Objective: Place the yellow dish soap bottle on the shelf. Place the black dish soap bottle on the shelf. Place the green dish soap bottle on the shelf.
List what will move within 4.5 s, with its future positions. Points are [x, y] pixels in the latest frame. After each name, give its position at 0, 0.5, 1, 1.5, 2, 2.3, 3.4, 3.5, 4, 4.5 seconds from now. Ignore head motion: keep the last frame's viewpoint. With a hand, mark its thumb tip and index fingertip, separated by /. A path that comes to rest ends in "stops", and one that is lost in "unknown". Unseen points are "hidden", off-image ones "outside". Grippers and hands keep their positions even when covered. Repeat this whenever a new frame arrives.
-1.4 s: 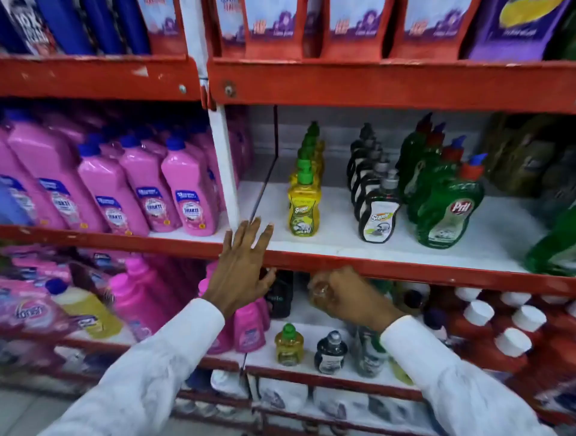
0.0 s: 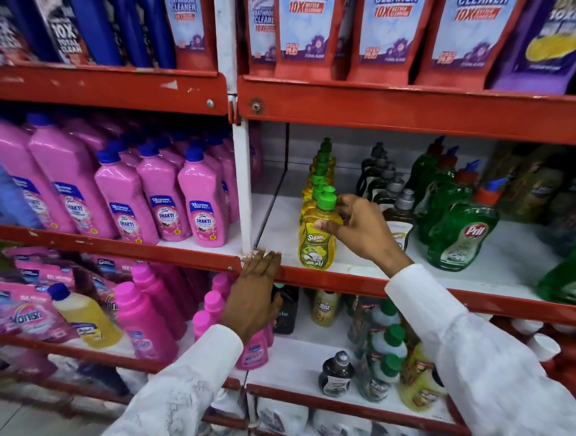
black dish soap bottle with grey cap: [336, 376] [336, 376] [338, 375] [344, 365] [422, 253] [407, 247] stops
green Pril dish soap bottle: [561, 281] [561, 281] [561, 281] [561, 281] [561, 281] [561, 281] [561, 281] [561, 281] outside [498, 253]
left hand: [280, 291]/[278, 250] [289, 296]/[280, 254] [303, 299]/[300, 262] [302, 304]/[301, 262] [317, 300]/[308, 268] [366, 299]/[362, 265] [407, 319]/[401, 284] [428, 325]/[425, 289] [427, 322]/[425, 290] [401, 318]/[407, 281]
right hand: [314, 226]/[322, 205] [312, 241]/[325, 213] [342, 378]/[338, 341] [348, 376]/[345, 349] [417, 248]/[430, 216] [405, 239]/[410, 213] [480, 279]/[510, 263] [514, 285]/[551, 273] [564, 268]/outside [474, 264]/[523, 257]

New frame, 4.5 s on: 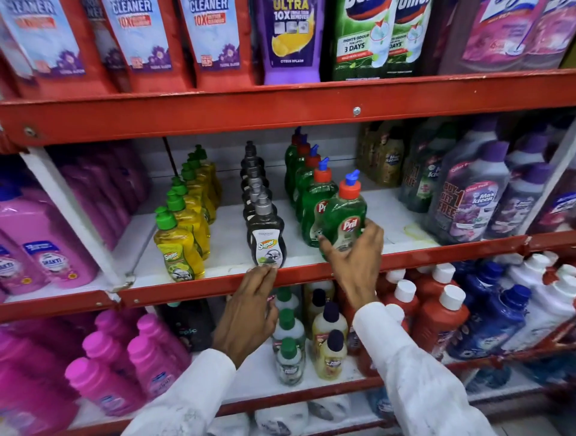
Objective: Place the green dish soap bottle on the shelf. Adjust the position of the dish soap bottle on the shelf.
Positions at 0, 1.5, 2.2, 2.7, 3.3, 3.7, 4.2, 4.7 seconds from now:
green Pril dish soap bottle: [343, 222] [324, 224] [329, 222] stops
left hand: [273, 304]/[274, 267] [315, 253]/[307, 232] [254, 257]/[249, 245] [260, 261]/[252, 245] [261, 262]/[251, 246] [198, 271]/[205, 264] [171, 277]/[172, 259] [175, 275]/[171, 261]
right hand: [322, 237]/[360, 221] [343, 249]/[343, 234] [303, 258]/[300, 243] [280, 255]/[276, 239] [281, 257]/[282, 238] [263, 259]/[261, 247] [202, 272]/[197, 255] [199, 270]/[196, 255]

